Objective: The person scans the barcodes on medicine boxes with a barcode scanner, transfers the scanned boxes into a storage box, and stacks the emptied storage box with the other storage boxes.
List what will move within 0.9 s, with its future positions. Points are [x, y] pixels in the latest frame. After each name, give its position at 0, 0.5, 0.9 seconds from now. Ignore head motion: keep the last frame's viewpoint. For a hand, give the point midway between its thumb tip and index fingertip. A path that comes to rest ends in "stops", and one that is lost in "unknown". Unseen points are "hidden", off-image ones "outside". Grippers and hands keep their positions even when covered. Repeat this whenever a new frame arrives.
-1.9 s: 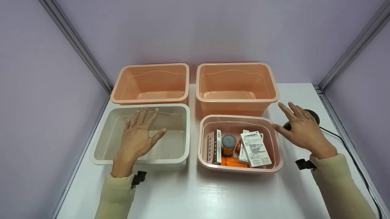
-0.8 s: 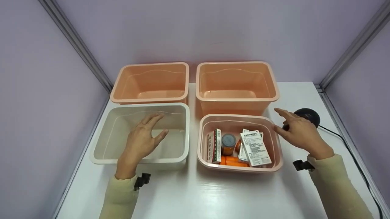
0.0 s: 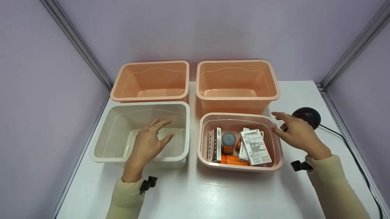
left hand: [174, 127] [182, 131] [187, 134]
right hand: [270, 119] [267, 123] [265, 126]

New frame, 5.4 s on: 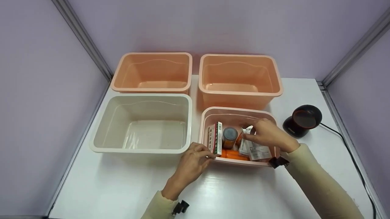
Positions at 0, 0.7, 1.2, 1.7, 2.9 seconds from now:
right hand: [241, 130] [237, 132] [233, 133] [229, 135] [234, 131]

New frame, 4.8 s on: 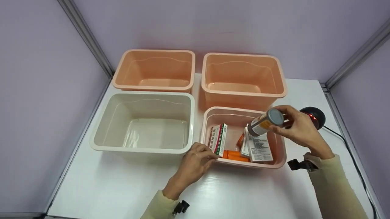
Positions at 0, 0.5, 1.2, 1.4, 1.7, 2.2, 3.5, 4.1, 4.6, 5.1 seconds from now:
gray-capped medicine bottle with orange and white label: [266, 122] [278, 120] [294, 119] [299, 119] [305, 122] [310, 124] [304, 136] [304, 137] stops
right hand: [270, 119] [283, 116] [301, 115] [308, 116] [312, 118] [316, 122] [311, 131] [311, 133] [311, 134] [308, 134]

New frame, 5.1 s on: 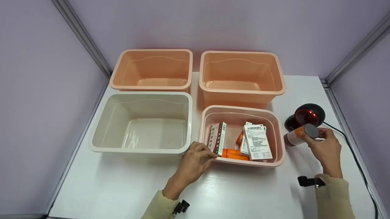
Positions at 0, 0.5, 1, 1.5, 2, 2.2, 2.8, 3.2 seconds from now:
gray-capped medicine bottle with orange and white label: [301, 135] [302, 134] [305, 129] [308, 124] [308, 115] [307, 112] [299, 102] [297, 99]
right hand: [308, 131] [310, 129] [313, 125] [316, 121] [317, 112] [316, 108] [306, 97] [304, 93]

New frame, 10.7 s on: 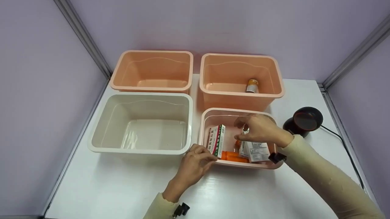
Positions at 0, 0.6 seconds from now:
right hand: [235, 131] [233, 142]

